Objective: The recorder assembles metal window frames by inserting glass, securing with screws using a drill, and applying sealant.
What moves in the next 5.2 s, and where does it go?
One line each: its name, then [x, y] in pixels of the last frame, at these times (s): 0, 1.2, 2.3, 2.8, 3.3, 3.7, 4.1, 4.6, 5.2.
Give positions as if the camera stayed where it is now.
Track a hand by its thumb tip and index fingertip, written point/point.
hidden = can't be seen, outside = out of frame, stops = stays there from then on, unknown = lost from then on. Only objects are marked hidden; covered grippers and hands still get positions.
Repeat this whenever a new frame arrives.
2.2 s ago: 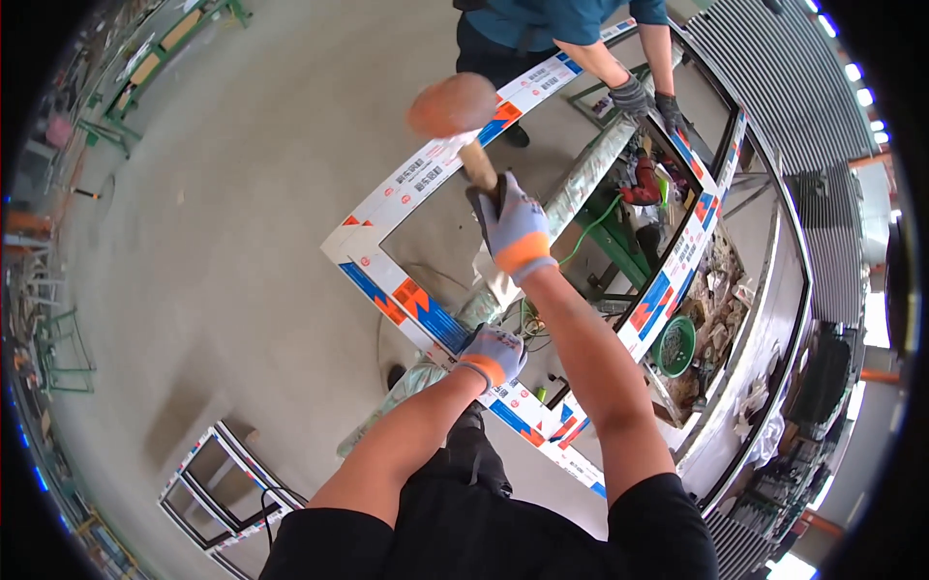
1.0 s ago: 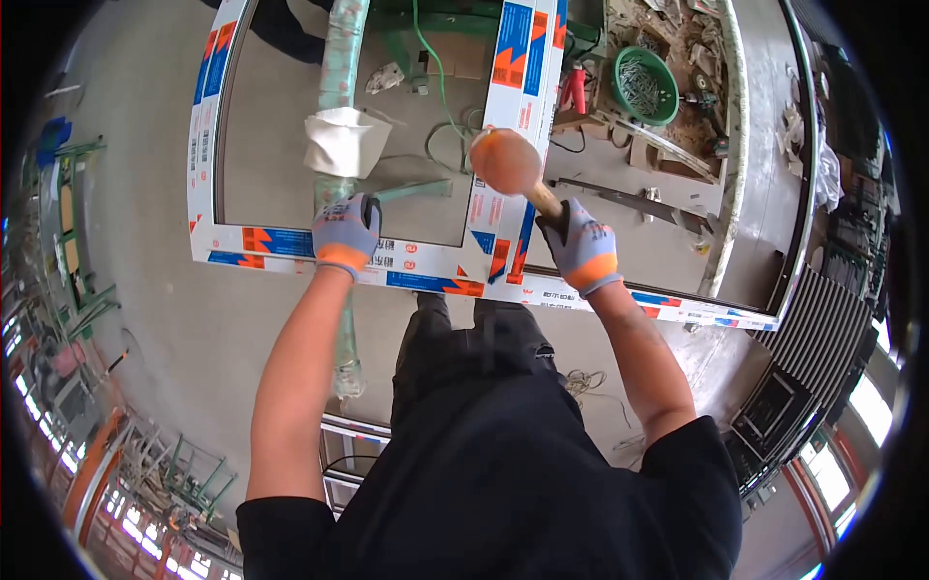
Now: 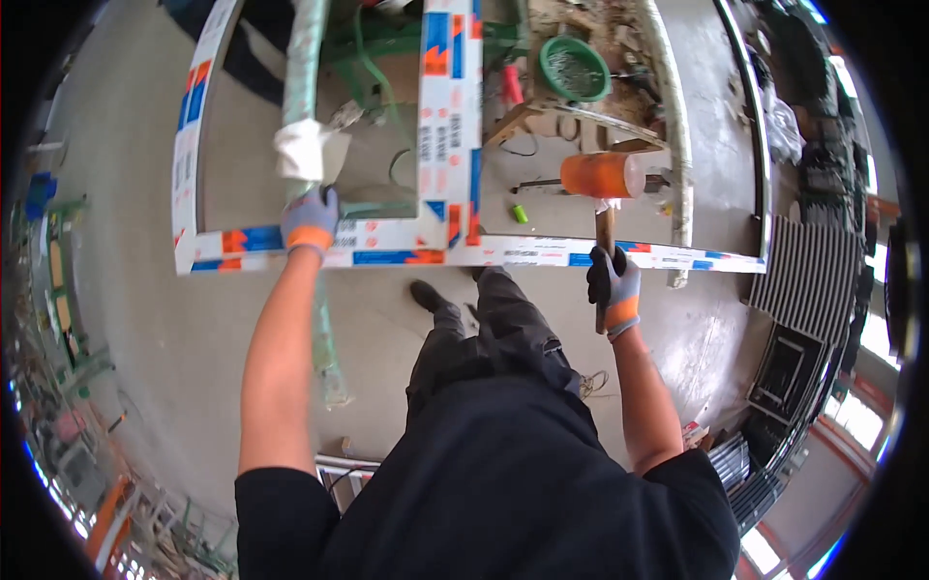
orange-headed mallet with wooden handle: [604, 206] [604, 105] stops
green cordless drill: [639, 90] [627, 84] [617, 112] [659, 172] [654, 202] [664, 193] [661, 187] [576, 212] [457, 321]
left hand: [330, 190]/[317, 199] [272, 262]/[268, 265] [274, 235]/[271, 241] [553, 85]/[550, 74] [546, 101]/[533, 91] [565, 102]/[564, 101] [592, 85]/[585, 75] [477, 252]/[468, 232] [361, 362]/[361, 343]
right hand: [594, 251]/[591, 257] [625, 98]/[629, 100] [603, 113]/[603, 118] [646, 196]/[633, 186] [627, 221]/[626, 215] [638, 212]/[637, 207] [652, 206]/[641, 203] [587, 230]/[577, 215] [488, 337]/[457, 327]

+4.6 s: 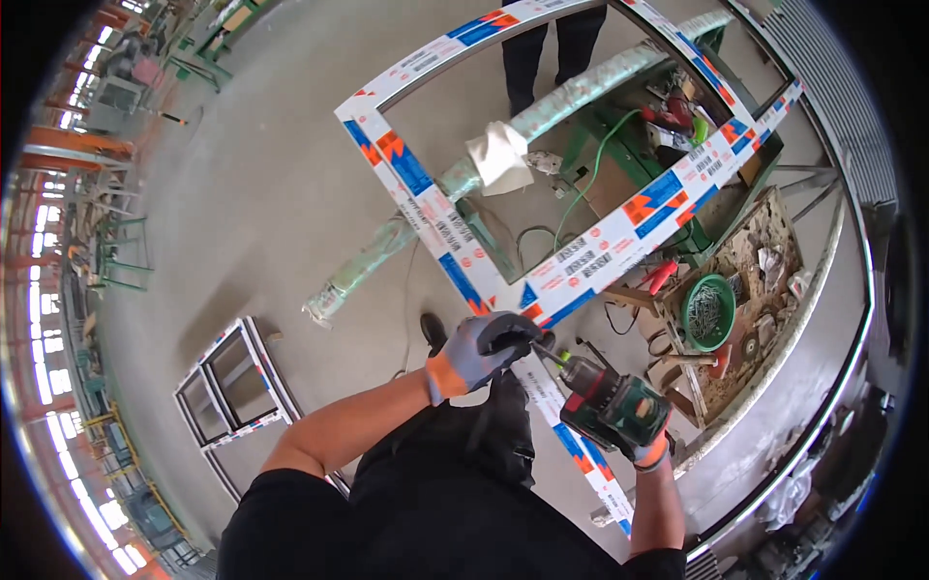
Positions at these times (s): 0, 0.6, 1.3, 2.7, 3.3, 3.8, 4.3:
green cordless drill: [610, 403] [480, 380] [539, 236] [525, 183] [522, 174] [528, 185] [528, 189]
long metal screw: hidden [390, 318] [444, 229] [448, 204] [444, 199] [443, 216] [443, 218]
left hand: [524, 350]/[535, 332] [372, 315]/[388, 306] [423, 232]/[437, 223] [439, 202]/[442, 197] [408, 186]/[422, 164] [407, 201]/[420, 183] [408, 201]/[420, 182]
right hand: [600, 421]/[606, 406] [462, 405]/[455, 376] [537, 271]/[521, 240] [526, 202]/[516, 188] [521, 178]/[512, 172] [531, 193]/[521, 178] [533, 194]/[524, 180]

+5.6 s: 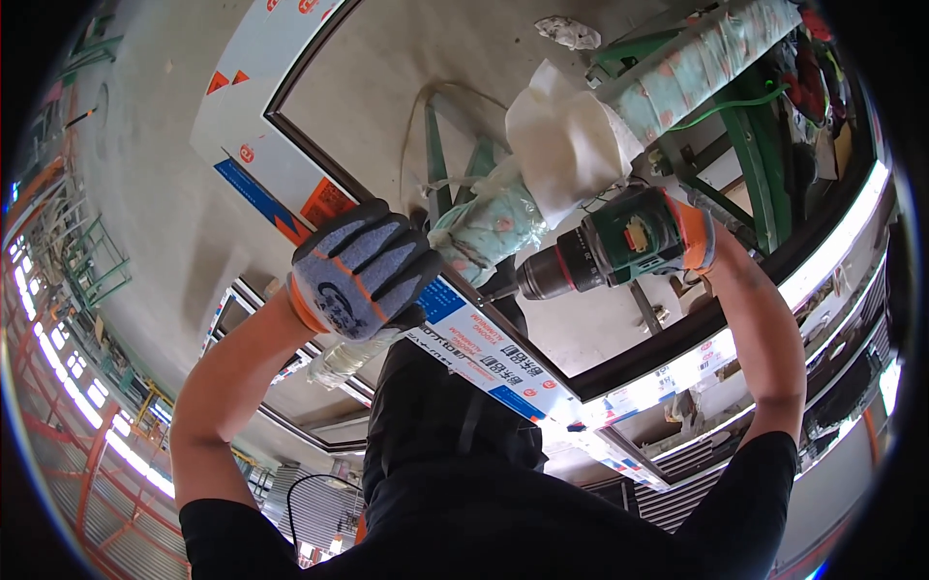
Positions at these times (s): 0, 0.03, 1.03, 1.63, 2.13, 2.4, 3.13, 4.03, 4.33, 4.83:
green cordless drill: [617, 246] [617, 246] [595, 262] [728, 377] [624, 508] [623, 487] [622, 480] [628, 472] [628, 480] [561, 524]
left hand: [422, 309]/[429, 256] [423, 309]/[430, 257] [422, 309]/[434, 258] [419, 258]/[432, 217] [492, 232]/[503, 195] [736, 363]/[758, 360] [777, 247]/[782, 234] [777, 385]/[779, 375] [674, 480]/[681, 480] [542, 512]/[559, 504]
right hand: [619, 265]/[598, 217] [619, 267]/[597, 216] [529, 146]/[529, 134] [696, 370]/[750, 349] [639, 517]/[652, 496] [638, 492]/[644, 473] [626, 482]/[623, 467] [641, 474]/[647, 453] [631, 483]/[647, 465] [548, 521]/[559, 523]

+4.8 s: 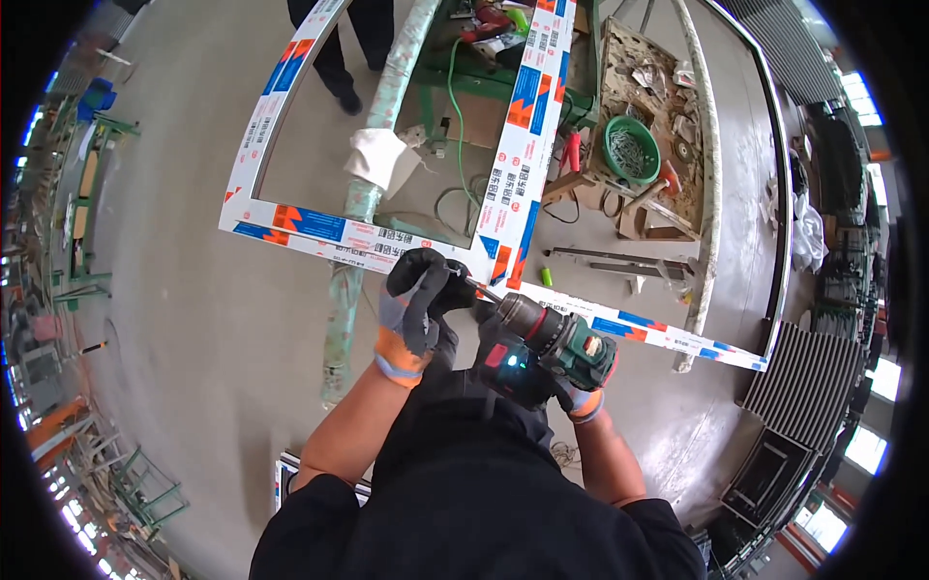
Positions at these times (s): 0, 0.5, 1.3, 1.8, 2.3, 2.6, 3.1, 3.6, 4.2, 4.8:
green cordless drill: [549, 351] [564, 326] [373, 196] [383, 187] [396, 183] [402, 180] stops
metal screw: [460, 275] [476, 235] [476, 135] [477, 159] [488, 178] [489, 177] [490, 175] [492, 179] stops
left hand: [439, 278]/[444, 263] [474, 231]/[484, 219] [358, 197]/[395, 194] [381, 169]/[405, 190] [399, 170]/[411, 196] [403, 170]/[416, 194] [405, 173]/[414, 192] [408, 171]/[420, 201] stops
right hand: [536, 360]/[538, 345] [549, 338]/[555, 317] [550, 120]/[572, 102] [515, 96]/[568, 77] stops

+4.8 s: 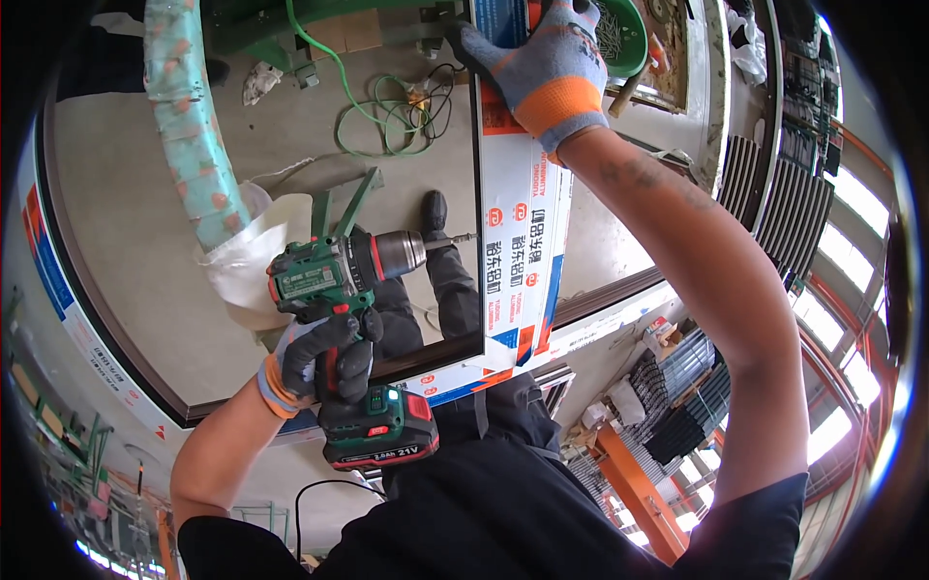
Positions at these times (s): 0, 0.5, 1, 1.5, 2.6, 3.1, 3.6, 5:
green cordless drill: [341, 322] [341, 320] [339, 319] [340, 319] [351, 314] [343, 313] [359, 300] [348, 305]
left hand: [345, 321]/[369, 327] [346, 320]/[370, 328] [346, 317]/[368, 326] [347, 319]/[373, 329] [358, 313]/[387, 333] [359, 320]/[378, 329] [381, 311]/[402, 308] [372, 313]/[385, 317]

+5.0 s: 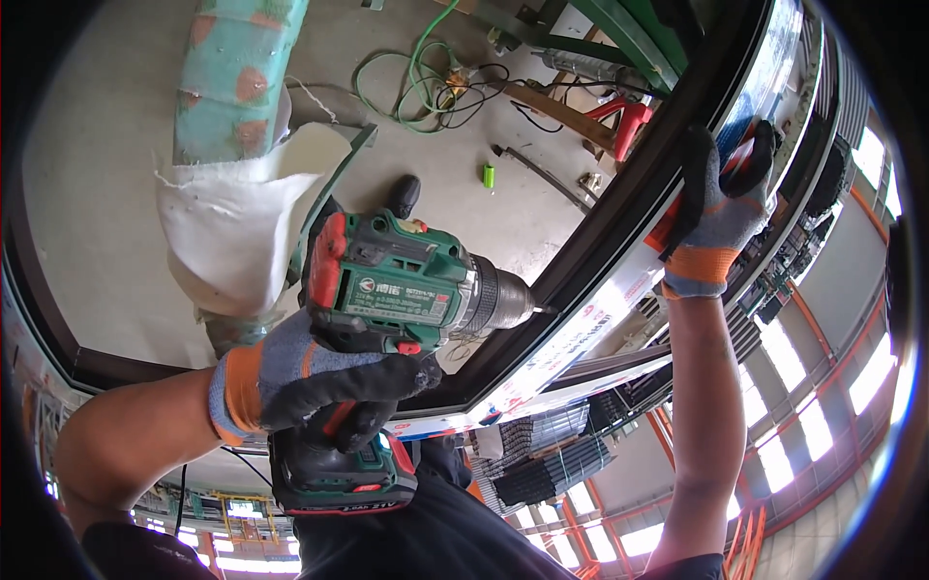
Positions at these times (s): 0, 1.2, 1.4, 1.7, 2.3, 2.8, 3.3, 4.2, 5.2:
green cordless drill: [377, 341] [383, 342] [377, 342] [375, 351] [386, 357] [383, 355] [390, 351] [390, 355] [360, 336]
left hand: [424, 377]/[422, 374] [411, 370]/[415, 375] [403, 365]/[403, 374] [396, 366]/[399, 383] [401, 366]/[406, 383] [403, 374]/[408, 371] [408, 381]/[410, 381] [415, 380]/[411, 380] [364, 345]/[378, 343]
right hand: [694, 131]/[746, 121] [680, 130]/[737, 126] [700, 112]/[753, 117] [699, 127]/[773, 134] [689, 127]/[765, 139] [677, 121]/[756, 137] [678, 125]/[756, 139] [685, 127]/[764, 140] [698, 139]/[755, 136]

